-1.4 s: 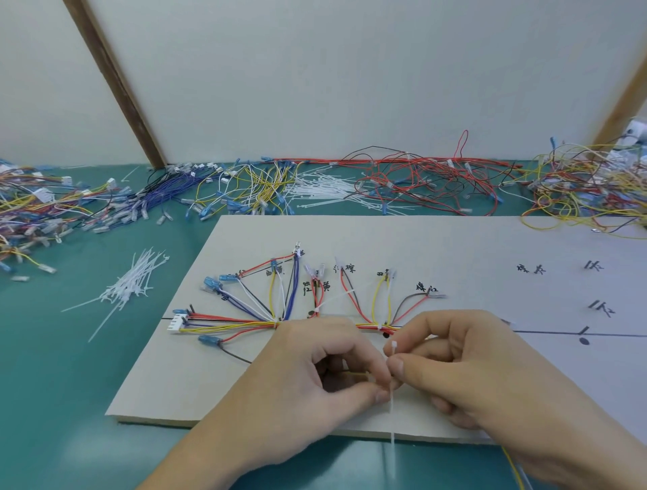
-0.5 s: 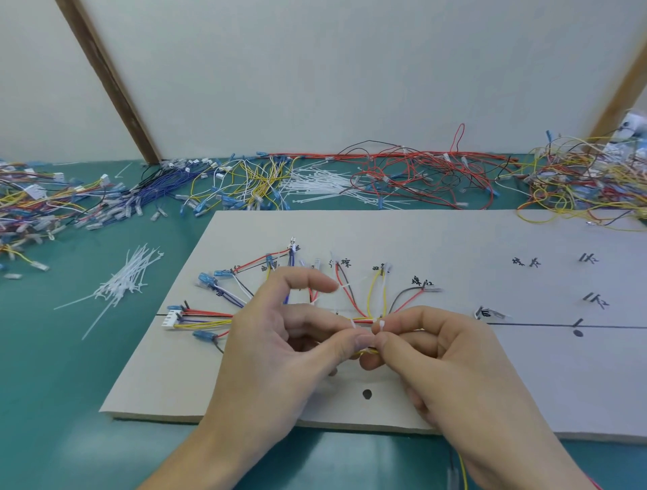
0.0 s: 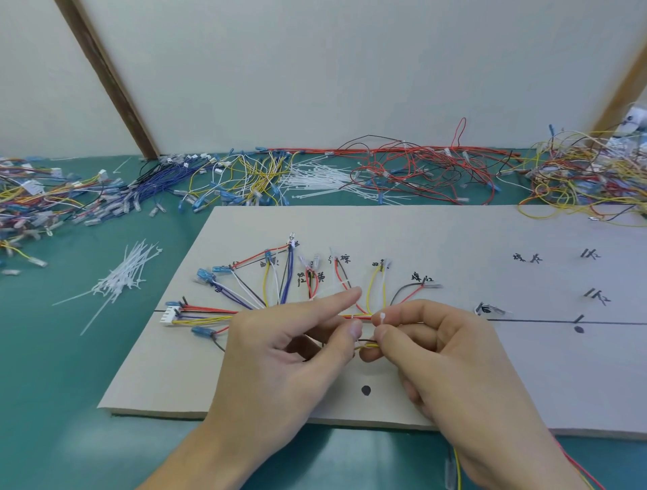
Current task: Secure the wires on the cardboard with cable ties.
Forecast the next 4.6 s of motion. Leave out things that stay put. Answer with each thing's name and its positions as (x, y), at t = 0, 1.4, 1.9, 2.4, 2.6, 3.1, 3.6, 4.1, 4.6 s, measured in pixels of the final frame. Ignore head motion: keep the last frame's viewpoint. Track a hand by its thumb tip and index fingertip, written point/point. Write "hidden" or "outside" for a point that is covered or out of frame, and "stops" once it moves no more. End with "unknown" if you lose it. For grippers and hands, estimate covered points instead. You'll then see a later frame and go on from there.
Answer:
white cable tie: (380, 320) (372, 325) (370, 323) (364, 329) (367, 329) (369, 338) (370, 326) (367, 351) (379, 320)
yellow and black wire pair: (366, 345) (368, 356) (366, 356) (350, 365) (355, 367) (393, 361) (377, 361) (380, 372) (385, 378)
left hand: (355, 326)/(359, 284) (360, 333)/(371, 319) (358, 331)/(371, 320) (367, 339)/(365, 316) (373, 341)/(365, 315) (377, 349)/(363, 328) (369, 330)/(368, 332) (375, 335)/(374, 345) (375, 353)/(368, 367)
right hand: (379, 321)/(375, 308) (376, 336)/(372, 322) (372, 336)/(365, 326) (366, 342)/(359, 327) (372, 336)/(363, 333) (373, 321)/(374, 343) (379, 314)/(378, 331) (380, 314)/(379, 330) (388, 287)/(385, 306)

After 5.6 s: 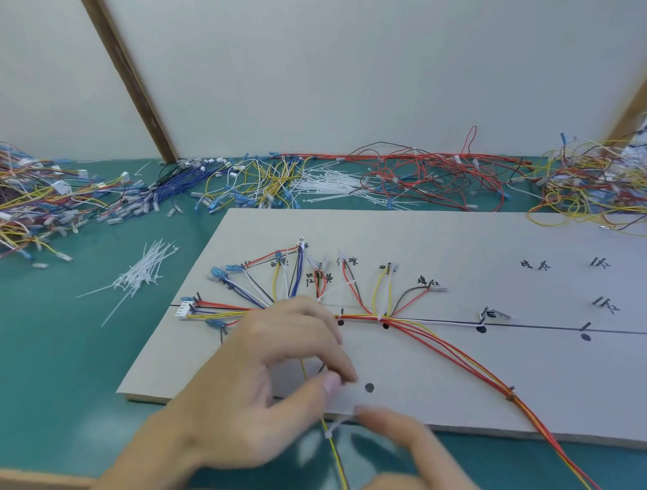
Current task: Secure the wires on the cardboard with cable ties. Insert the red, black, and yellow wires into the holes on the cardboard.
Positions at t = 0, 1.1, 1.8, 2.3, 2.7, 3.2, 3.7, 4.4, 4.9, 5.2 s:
white cable tie: hidden hidden (373, 383) (372, 383) (265, 364) stops
cardboard wiring board: (458, 315) (458, 315) (458, 315) (458, 315) (458, 315) (458, 315) (455, 312) (408, 309) (354, 300) (356, 302)
yellow and black wire pair: hidden hidden (342, 404) (327, 405) (234, 396) stops

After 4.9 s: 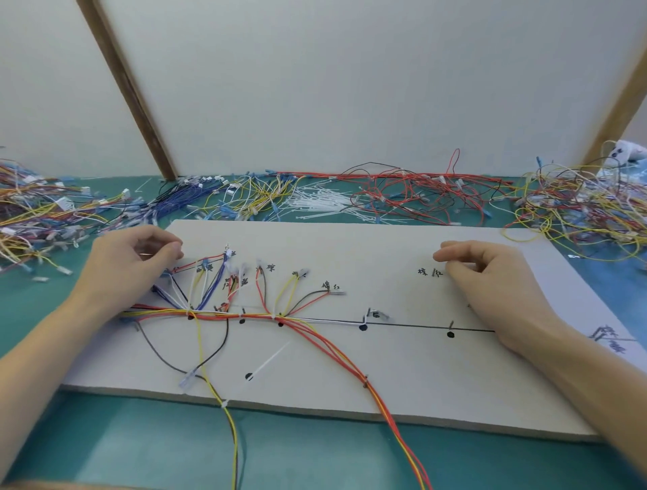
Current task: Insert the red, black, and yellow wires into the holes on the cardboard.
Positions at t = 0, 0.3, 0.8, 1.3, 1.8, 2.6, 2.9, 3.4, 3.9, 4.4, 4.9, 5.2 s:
red wire joined to black wire: (323, 350) (323, 350) (323, 350) (355, 366) (417, 365) (511, 325) (507, 317) (535, 293) (462, 267) (441, 284) (439, 282) (439, 289)
left hand: (177, 248)/(181, 245) (259, 219)/(265, 217) (357, 342)/(353, 332) (348, 356)/(349, 352) (358, 337)/(354, 336) (445, 323)/(451, 323) (451, 329)/(452, 320) (452, 328)/(455, 322) (451, 323)/(461, 323) (449, 321)/(457, 324) (433, 315)/(434, 309) (423, 301)/(451, 303)
right hand: (448, 263)/(432, 259) (445, 263)/(433, 259) (364, 371)/(370, 370) (350, 366)/(350, 353) (474, 429)/(427, 396) (523, 327)/(530, 333) (512, 318)/(513, 313) (550, 294)/(518, 282) (460, 250)/(486, 236) (421, 263)/(430, 265) (453, 281)/(452, 298) (455, 328)/(459, 340)

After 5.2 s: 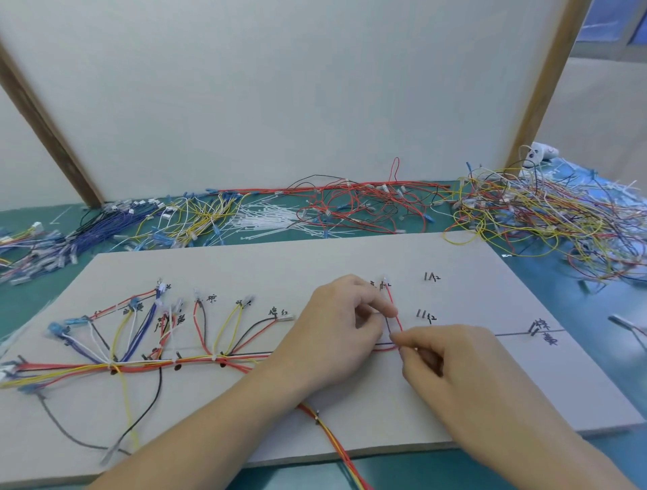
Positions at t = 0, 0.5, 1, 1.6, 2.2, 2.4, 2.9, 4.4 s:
red wire joined to black wire: (388, 301) (396, 311) (413, 333) (415, 339) (420, 342) (422, 341) (423, 344) (384, 321)
yellow wire: (344, 460) (344, 460) (344, 460) (344, 460) (344, 460) (344, 460) (344, 460) (385, 375)
left hand: (373, 317)/(399, 316) (397, 338)/(410, 340) (405, 339)/(408, 340) (406, 338)/(411, 338) (406, 340)/(420, 339) (407, 340)/(421, 338) (404, 339)/(427, 343) (377, 291)/(388, 289)
right hand: (403, 344)/(409, 356) (488, 391)/(463, 375) (538, 327)/(535, 324) (539, 329)/(536, 321) (541, 330)/(536, 328) (536, 331)/(533, 329) (543, 337)/(535, 335) (393, 385)/(371, 367)

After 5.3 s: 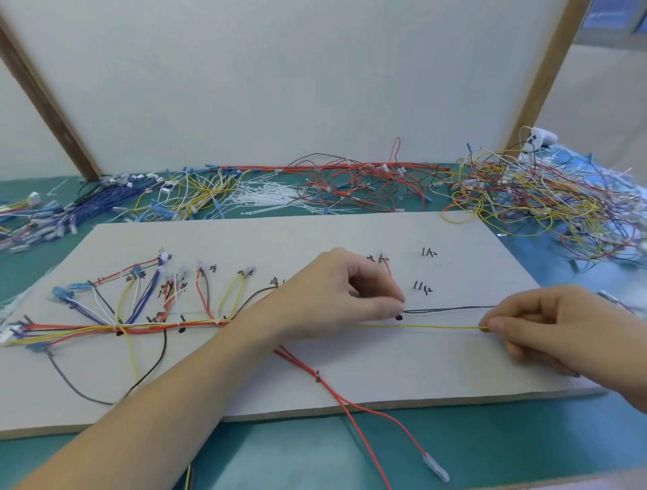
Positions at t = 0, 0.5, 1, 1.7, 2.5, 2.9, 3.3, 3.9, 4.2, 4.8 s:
yellow wire: (445, 326) (443, 308) (447, 307) (444, 308) (446, 308) (445, 307) (435, 312) stops
short red wire with clear terminal: (384, 415) (384, 415) (384, 415) (384, 415) (384, 415) (384, 415) (384, 415) (341, 354) (401, 301) (413, 305)
left hand: (394, 302)/(398, 304) (393, 310)/(403, 303) (393, 310)/(409, 307) (395, 309)/(410, 307) (392, 305)/(414, 305) (380, 308)/(412, 312) (381, 309)/(410, 311) (370, 296)/(399, 300) (377, 288)/(393, 289) (388, 308)/(399, 307)
right hand: (480, 320)/(478, 320) (517, 297)/(516, 293) (523, 297)/(522, 293) (537, 303)/(523, 300) (532, 301)/(521, 296) (528, 286)/(510, 273) (315, 390)/(334, 367) (377, 355)/(369, 359) (417, 298)/(422, 309) (423, 301)/(428, 303)

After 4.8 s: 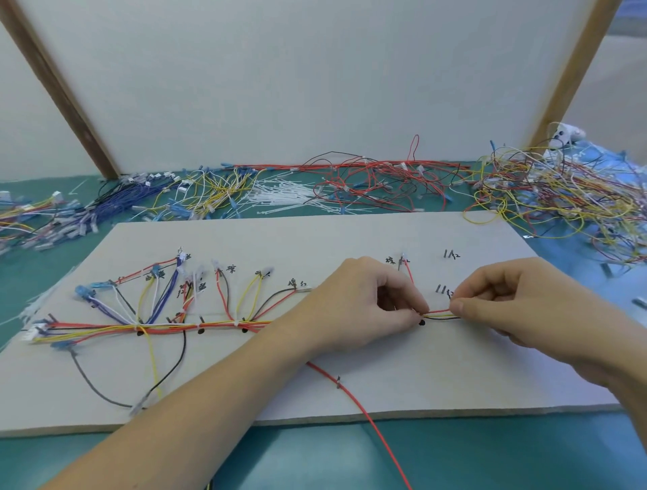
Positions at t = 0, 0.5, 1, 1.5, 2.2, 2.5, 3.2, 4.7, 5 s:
short red wire with clear terminal: (439, 311) (432, 302) (433, 299) (431, 303) (435, 299) (437, 297) (441, 292) stops
left hand: (410, 313)/(422, 312) (422, 308)/(432, 308) (424, 308)/(432, 302) (427, 309)/(441, 294) (433, 305)/(430, 308) (434, 300)/(426, 303) (438, 294)/(429, 305) (436, 288)/(431, 300) (440, 289)/(441, 287)
right hand: (447, 306)/(453, 308) (437, 292)/(434, 288) (439, 286)/(434, 282) (439, 286)/(433, 282) (442, 279)/(436, 278) (441, 279)/(435, 279) (444, 280)/(437, 277) (446, 280)/(441, 282) (449, 280)/(443, 284)

